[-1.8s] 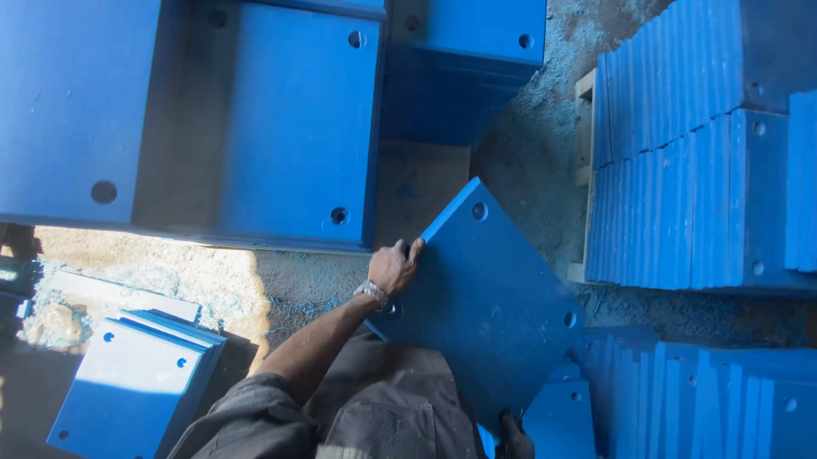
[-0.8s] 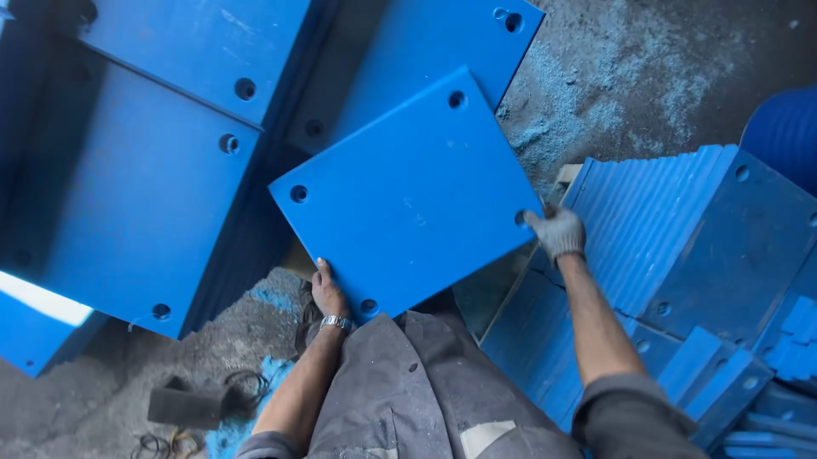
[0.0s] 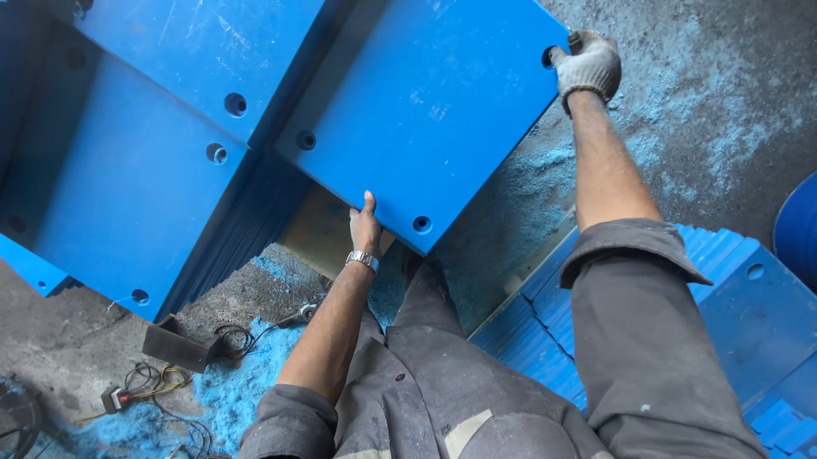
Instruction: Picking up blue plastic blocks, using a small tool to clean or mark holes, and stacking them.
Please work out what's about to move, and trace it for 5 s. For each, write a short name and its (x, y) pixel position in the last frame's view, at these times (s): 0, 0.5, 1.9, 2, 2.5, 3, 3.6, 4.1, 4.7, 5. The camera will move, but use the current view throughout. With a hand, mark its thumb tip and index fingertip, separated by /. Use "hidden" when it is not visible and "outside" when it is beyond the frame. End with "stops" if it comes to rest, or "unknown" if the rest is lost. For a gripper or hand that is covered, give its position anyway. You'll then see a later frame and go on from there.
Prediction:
blue plastic plate with four corner holes: (424, 99) (409, 98) (373, 130) (373, 130) (373, 130) hidden hidden hidden hidden hidden
small hand deburring tool: (576, 41) (572, 51) (282, 261) (255, 264) (163, 109) outside outside outside (16, 290) (37, 290)
left hand: (366, 192)/(363, 196) (365, 202)/(349, 207) (238, 307)/(252, 303) (205, 347)/(215, 343) (198, 438)/(208, 432) (64, 409)/(77, 402) outside (20, 307)/(26, 304) (51, 288)/(53, 290) (42, 286)/(31, 298)
right hand: (551, 54)/(576, 46) (547, 67)/(568, 49) (280, 260)/(283, 247) (247, 254)/(245, 245) (166, 124)/(180, 125) outside outside outside (14, 291)/(16, 286) (35, 292)/(38, 286)

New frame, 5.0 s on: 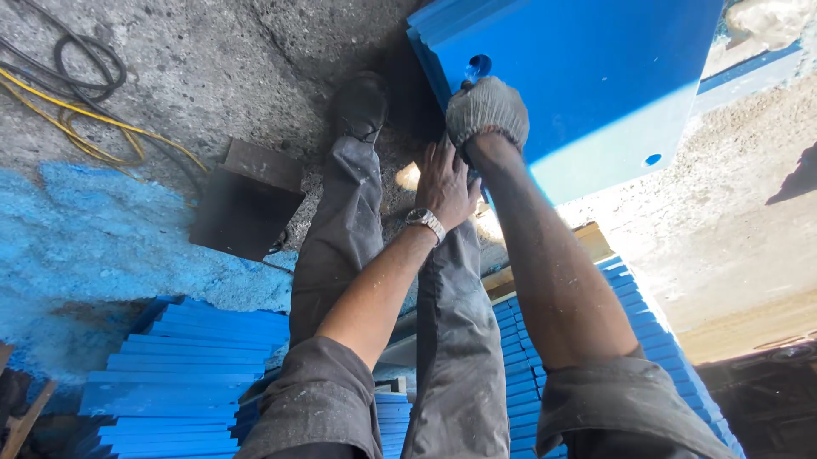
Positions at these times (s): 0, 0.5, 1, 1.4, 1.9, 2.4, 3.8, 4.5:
small hand deburring tool: (467, 84) (485, 76) (458, 71) (480, 85) hidden hidden (682, 166) (645, 179)
left hand: (480, 181)/(462, 148) (483, 170)/(471, 123) (471, 180)/(469, 145) (468, 173)/(463, 139) (520, 96)/outside (515, 98)/outside (503, 93)/outside (468, 90)/(467, 0)
right hand: (463, 84)/(476, 97) (488, 78)/(494, 87) (459, 80)/(456, 102) (507, 90)/(489, 87) outside outside/(746, 9) (690, 168)/(690, 169) (652, 177)/(645, 186)

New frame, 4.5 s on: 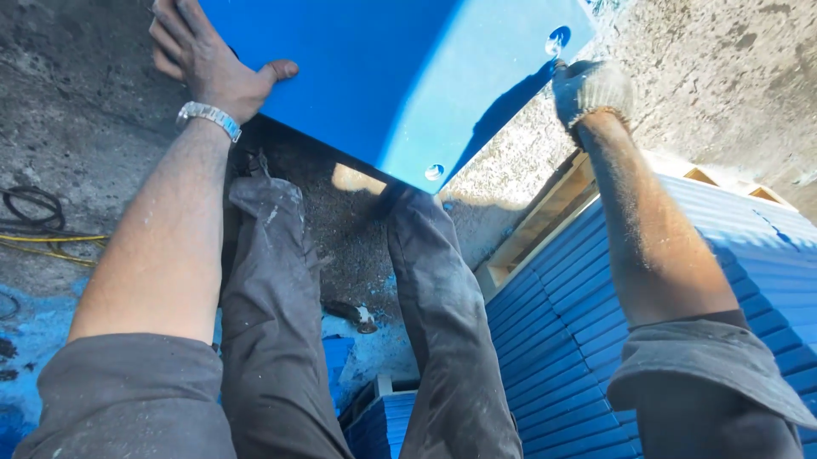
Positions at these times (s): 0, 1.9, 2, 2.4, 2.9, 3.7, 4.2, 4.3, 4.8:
blue plastic plate with four corner holes: (396, 45) (396, 45) (396, 45) (396, 45) (368, 79) (311, 339) outside outside outside
small hand deburring tool: (560, 65) (440, 190) (428, 176) (448, 193) (442, 251) (433, 351) hidden hidden hidden
left hand: (280, 76)/outside (267, 84)/(226, 36) (273, 79)/(230, 40) (277, 82)/(211, 17) (210, 48)/outside (94, 341)/(65, 345) (284, 450)/(239, 432) outside/(290, 449) outside
right hand: (562, 59)/(570, 74) (441, 186)/(443, 197) (433, 177)/(437, 190) (458, 183)/(448, 184) (438, 157)/(448, 164) (406, 365)/(423, 360) outside outside outside

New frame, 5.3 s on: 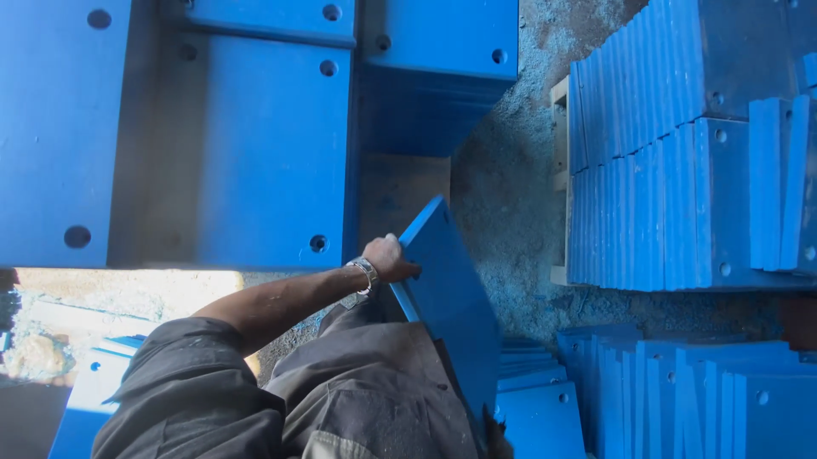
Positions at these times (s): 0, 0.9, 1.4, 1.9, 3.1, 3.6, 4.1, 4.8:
blue plastic plate with four corner holes: (449, 319) outside outside outside (408, 57) hidden hidden hidden
small hand deburring tool: hidden (591, 18) outside outside (363, 275) (234, 389) outside outside
left hand: (418, 272)/(391, 257) (457, 138)/(435, 152) (486, 61)/(472, 86) (459, 45)/(458, 75) (405, 420)/(407, 414) outside outside outside
right hand: (488, 429)/(487, 408) (577, 30)/(588, 25) outside outside (362, 285)/(377, 278) (258, 387)/(271, 373) outside outside

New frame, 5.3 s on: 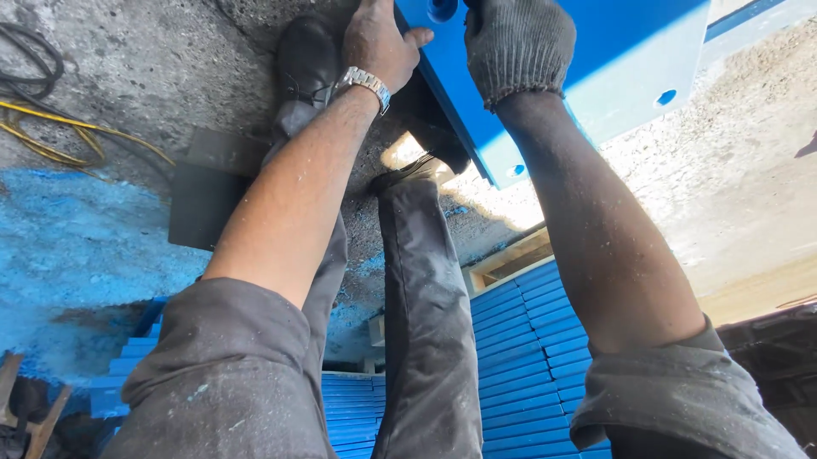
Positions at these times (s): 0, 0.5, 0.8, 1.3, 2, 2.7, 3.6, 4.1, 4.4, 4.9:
small hand deburring tool: (471, 52) (470, 30) (470, 17) outside outside outside (691, 115) (682, 115) (627, 152) (551, 188)
left hand: (429, 32)/(400, 2) (423, 24)/outside (426, 42)/outside (487, 22)/outside (519, 5)/outside (526, 10)/outside (480, 30)/outside (480, 32)/outside (470, 23)/outside (481, 123)/(534, 69)
right hand: (470, 10)/(481, 6) (420, 28)/(435, 29) (455, 18)/(456, 44) outside outside outside (688, 126)/(680, 140) (698, 118)/(686, 136) (639, 159)/(627, 165) (550, 194)/(552, 196)

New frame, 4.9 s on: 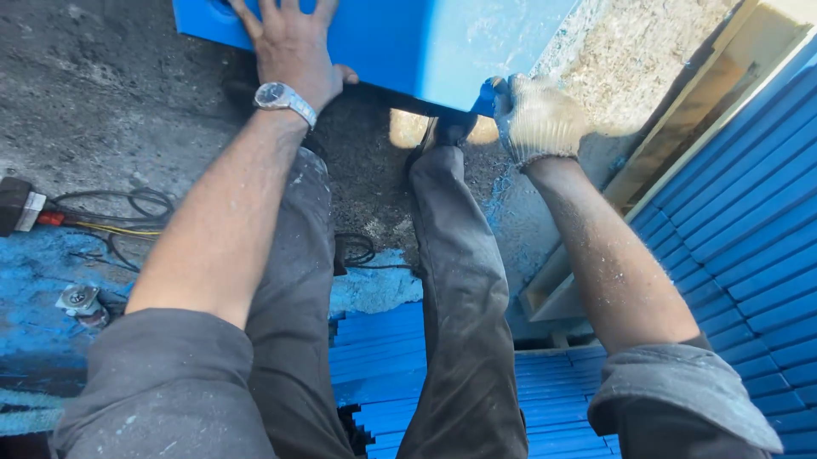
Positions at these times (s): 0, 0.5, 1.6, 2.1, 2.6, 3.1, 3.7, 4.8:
blue plastic plate with four corner holes: (383, 23) (383, 23) (383, 23) (383, 23) (383, 23) (383, 23) outside (503, 438)
small hand deburring tool: (499, 85) (499, 108) (496, 85) (519, 60) (545, 33) (573, 2) hidden hidden
left hand: (352, 75)/outside (349, 77)/outside (346, 80)/outside (353, 77)/outside (354, 76)/outside (348, 71)/outside outside (514, 411)/(468, 400)
right hand: (499, 95)/(511, 93) (492, 105)/(494, 117) (524, 92)/(497, 81) outside outside (575, 11)/(558, 22) (481, 96)/(507, 102) outside

